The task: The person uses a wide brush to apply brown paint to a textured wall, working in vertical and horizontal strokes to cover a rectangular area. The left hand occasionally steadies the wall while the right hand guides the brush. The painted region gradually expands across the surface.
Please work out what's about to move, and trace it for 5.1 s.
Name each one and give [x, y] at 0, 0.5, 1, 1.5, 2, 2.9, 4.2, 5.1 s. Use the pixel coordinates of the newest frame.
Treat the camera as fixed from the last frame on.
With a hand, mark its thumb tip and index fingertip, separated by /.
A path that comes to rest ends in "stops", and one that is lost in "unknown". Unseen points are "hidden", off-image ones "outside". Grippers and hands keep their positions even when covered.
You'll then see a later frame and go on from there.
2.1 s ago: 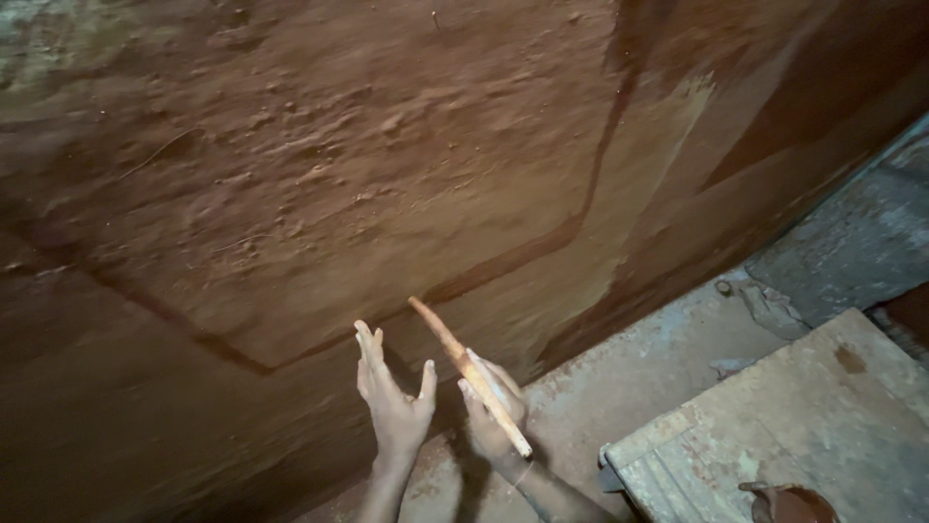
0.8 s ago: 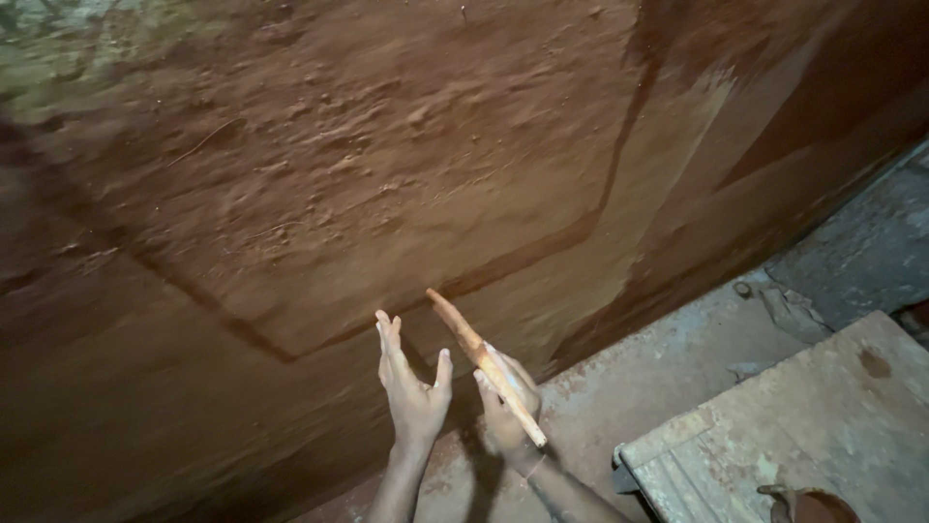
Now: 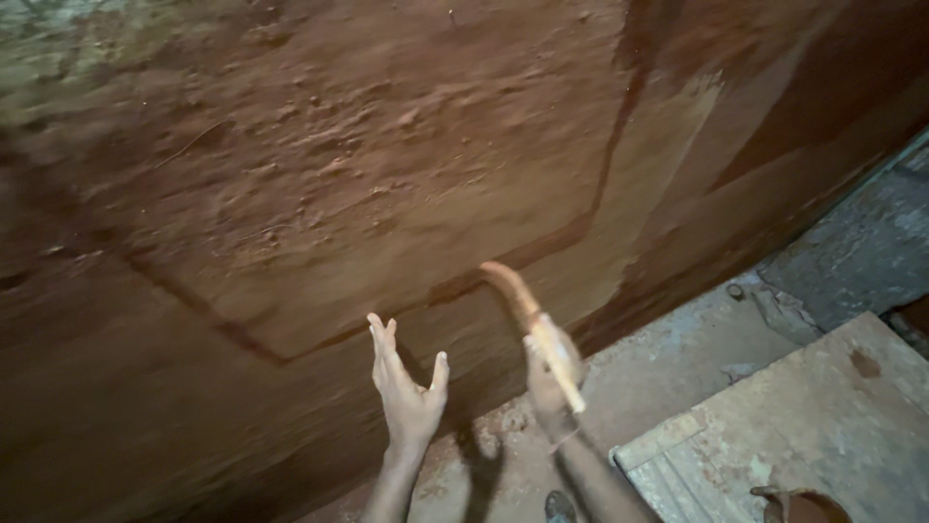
wide wooden-handled paintbrush: [540, 328] [594, 304] [465, 361] [462, 366] [495, 354] [491, 354] [481, 356] [417, 381]
left hand: [441, 356]/[369, 318] [443, 353]/[382, 316] [422, 366]/[368, 332] [401, 371]/[346, 336] [402, 375]/[348, 338] [396, 374]/[342, 340] [391, 385]/[338, 350] [381, 389]/[330, 355]
right hand: [530, 336]/[542, 320] [582, 312]/[599, 300] [456, 372]/[462, 352] [455, 379]/[463, 359] [484, 362]/[497, 344] [479, 364]/[491, 347] [470, 363]/[482, 346] [409, 391]/[418, 366]

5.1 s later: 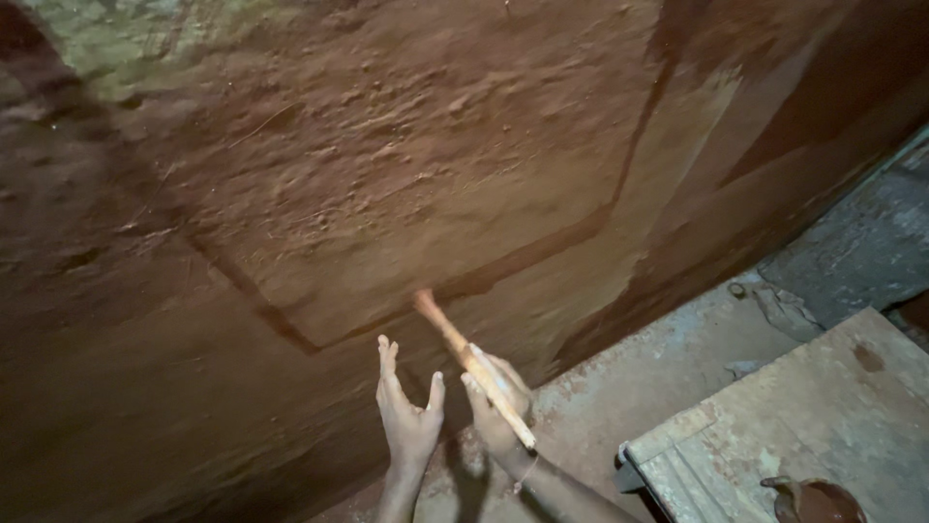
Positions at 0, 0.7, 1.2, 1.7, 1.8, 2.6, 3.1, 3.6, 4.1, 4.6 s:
wide wooden-handled paintbrush: [475, 368] [472, 376] [464, 367] [512, 360] [495, 367] [487, 373] [439, 389] [427, 397] [445, 387] [440, 389]
left hand: [437, 377]/[389, 343] [397, 396]/[358, 360] [395, 380]/[353, 346] [405, 380]/[362, 346] [404, 377]/[354, 344] [376, 372]/[312, 326] [364, 376]/[300, 334] [358, 398]/[303, 358] [354, 410]/[303, 369] [361, 409]/[309, 369]
right hand: [468, 378]/[476, 354] [464, 385]/[474, 363] [459, 380]/[466, 352] [503, 367]/[510, 346] [487, 377]/[494, 354] [476, 378]/[489, 359] [432, 393]/[439, 374] [417, 404]/[424, 380] [436, 395]/[445, 376] [430, 396]/[438, 376]

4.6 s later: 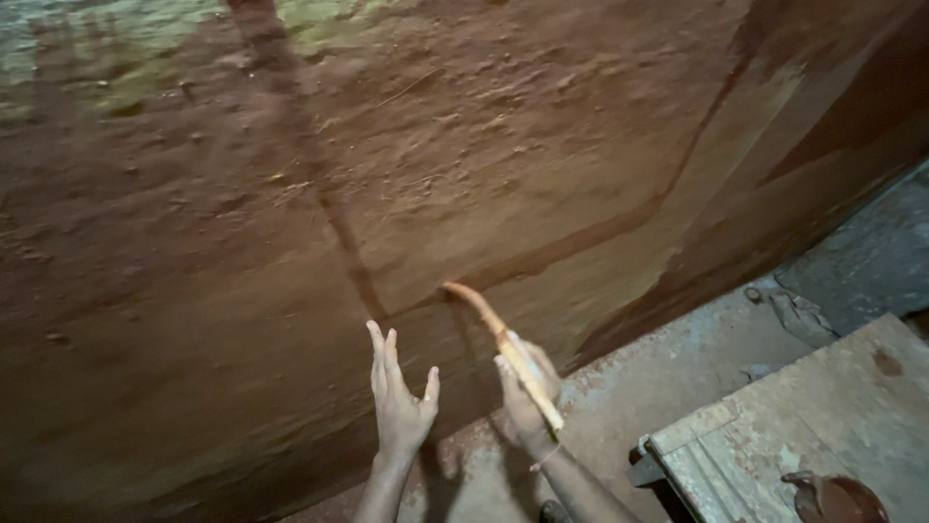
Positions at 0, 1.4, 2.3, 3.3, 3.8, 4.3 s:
wide wooden-handled paintbrush: [511, 352] [589, 319] [583, 321] [590, 309] [592, 313] [567, 320]
left hand: [432, 371]/[387, 330] [474, 376]/[432, 335] [473, 377]/[432, 336] [480, 376]/[440, 333] [477, 380]/[437, 339] [476, 373]/[437, 330]
right hand: [501, 358]/[509, 339] [597, 330]/[595, 319] [589, 327]/[587, 323] [598, 319]/[596, 308] [592, 324]/[600, 315] [556, 327]/[569, 314]

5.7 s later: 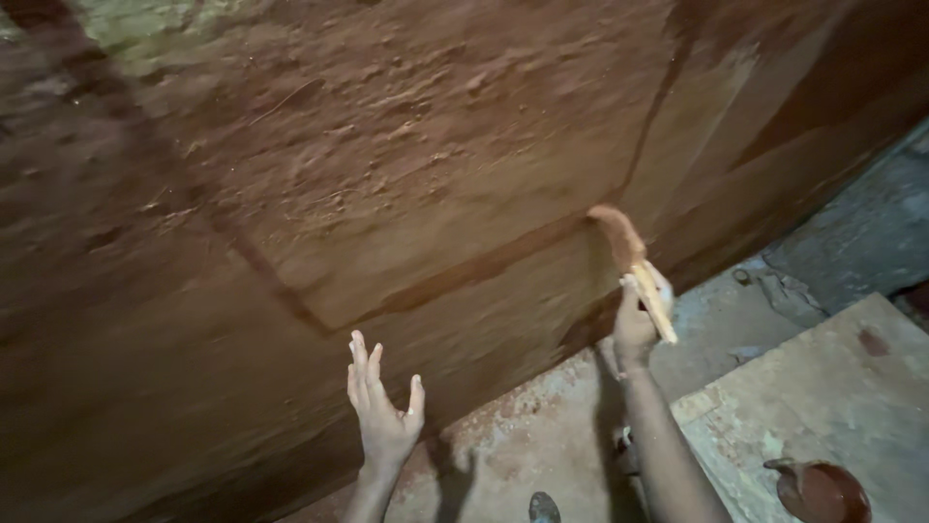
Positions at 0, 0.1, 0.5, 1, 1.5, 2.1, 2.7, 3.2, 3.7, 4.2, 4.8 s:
wide wooden-handled paintbrush: [639, 269] [633, 274] [441, 367] [446, 362] [425, 371] [418, 377] [400, 389] [390, 402] [393, 396] [397, 389] [448, 366]
left hand: [416, 379]/[372, 343] [416, 378]/[375, 344] [396, 383]/[350, 352] [369, 380]/[318, 345] [346, 394]/[299, 355] [334, 403]/[291, 358] [314, 414]/[271, 369] [302, 421]/[257, 378] [304, 424]/[259, 382] [311, 426]/[270, 384] [337, 412]/[297, 371]
right hand: [629, 280]/[644, 268] [616, 287]/[629, 278] [445, 377]/[449, 360] [436, 369]/[444, 351] [415, 378]/[423, 359] [408, 387]/[416, 368] [388, 397]/[398, 377] [377, 405]/[388, 383] [384, 405]/[392, 383] [386, 397]/[398, 374] [437, 377]/[451, 358]

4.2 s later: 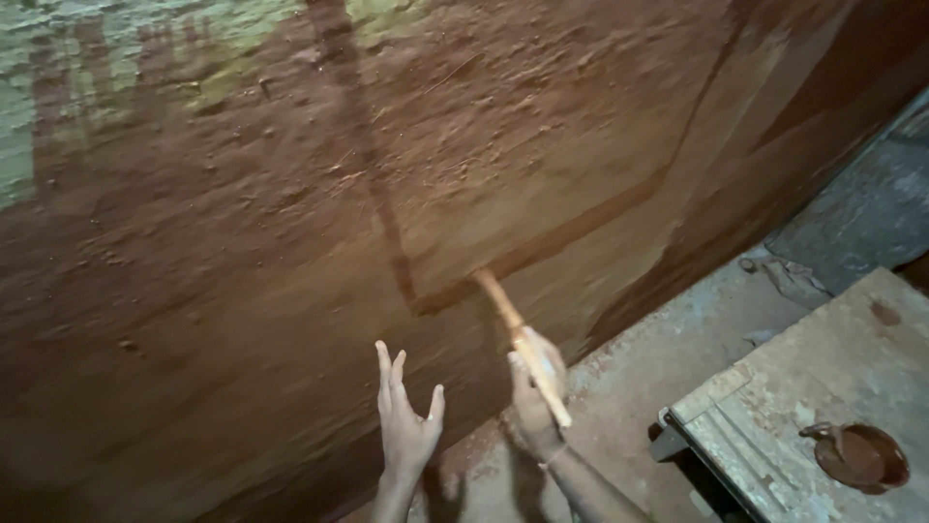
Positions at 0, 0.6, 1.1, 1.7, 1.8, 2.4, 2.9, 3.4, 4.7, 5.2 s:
wide wooden-handled paintbrush: [524, 346] [562, 326] [611, 304] [619, 293] [588, 306] [601, 305] [496, 361] [579, 326] [564, 320] [509, 364]
left hand: [438, 390]/[398, 351] [460, 375]/[423, 338] [486, 368]/[450, 332] [493, 363]/[453, 331] [494, 366]/[454, 336] [463, 390]/[422, 359] [466, 397]/[430, 361] [513, 364]/[477, 331] [527, 360]/[486, 333] [486, 388]/[446, 356]
right hand: [514, 353]/[523, 332] [553, 336]/[564, 318] [597, 310]/[608, 293] [610, 304]/[621, 287] [584, 313]/[592, 294] [562, 320]/[569, 304] [493, 371]/[494, 355] [606, 310]/[615, 293] [558, 328]/[559, 307] [508, 372]/[508, 349]

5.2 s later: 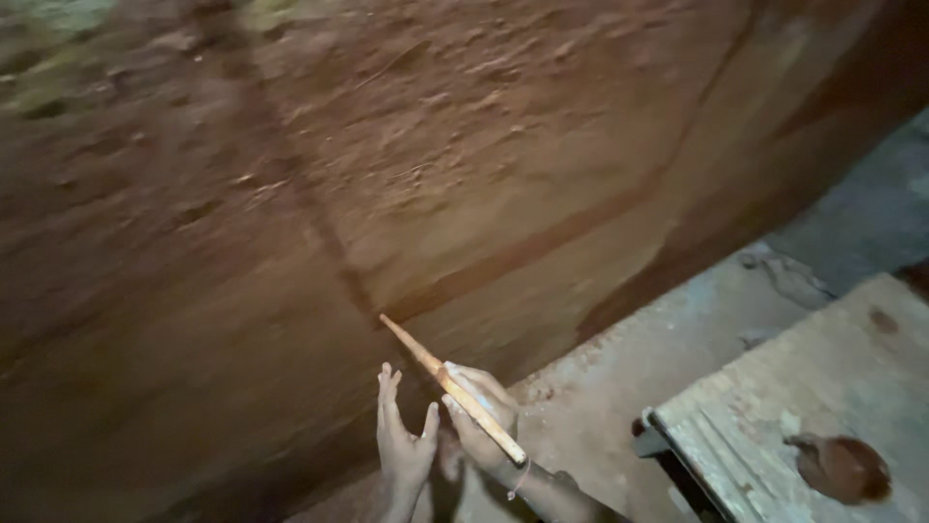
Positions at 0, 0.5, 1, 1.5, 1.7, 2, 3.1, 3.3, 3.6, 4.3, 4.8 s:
wide wooden-handled paintbrush: [451, 386] [625, 282] [684, 260] [494, 357] [442, 384] [471, 370] [578, 305] [507, 346] [464, 374] [673, 251] [600, 293]
left hand: [434, 405]/[391, 370] [492, 366]/[447, 330] [521, 352]/[484, 321] [441, 388]/[395, 357] [430, 403]/[385, 371] [447, 393]/[407, 360] [486, 373]/[450, 344] [448, 391]/[411, 362] [438, 393]/[400, 364] [492, 369]/[456, 339] [485, 374]/[448, 345]
right hand: [450, 395]/[451, 370] [614, 287]/[623, 272] [672, 265]/[685, 251] [488, 361]/[491, 340] [442, 394]/[442, 369] [470, 380]/[473, 357] [569, 313]/[577, 299] [498, 356]/[503, 336] [463, 385]/[464, 364] [662, 258]/[671, 243] [589, 298]/[597, 287]

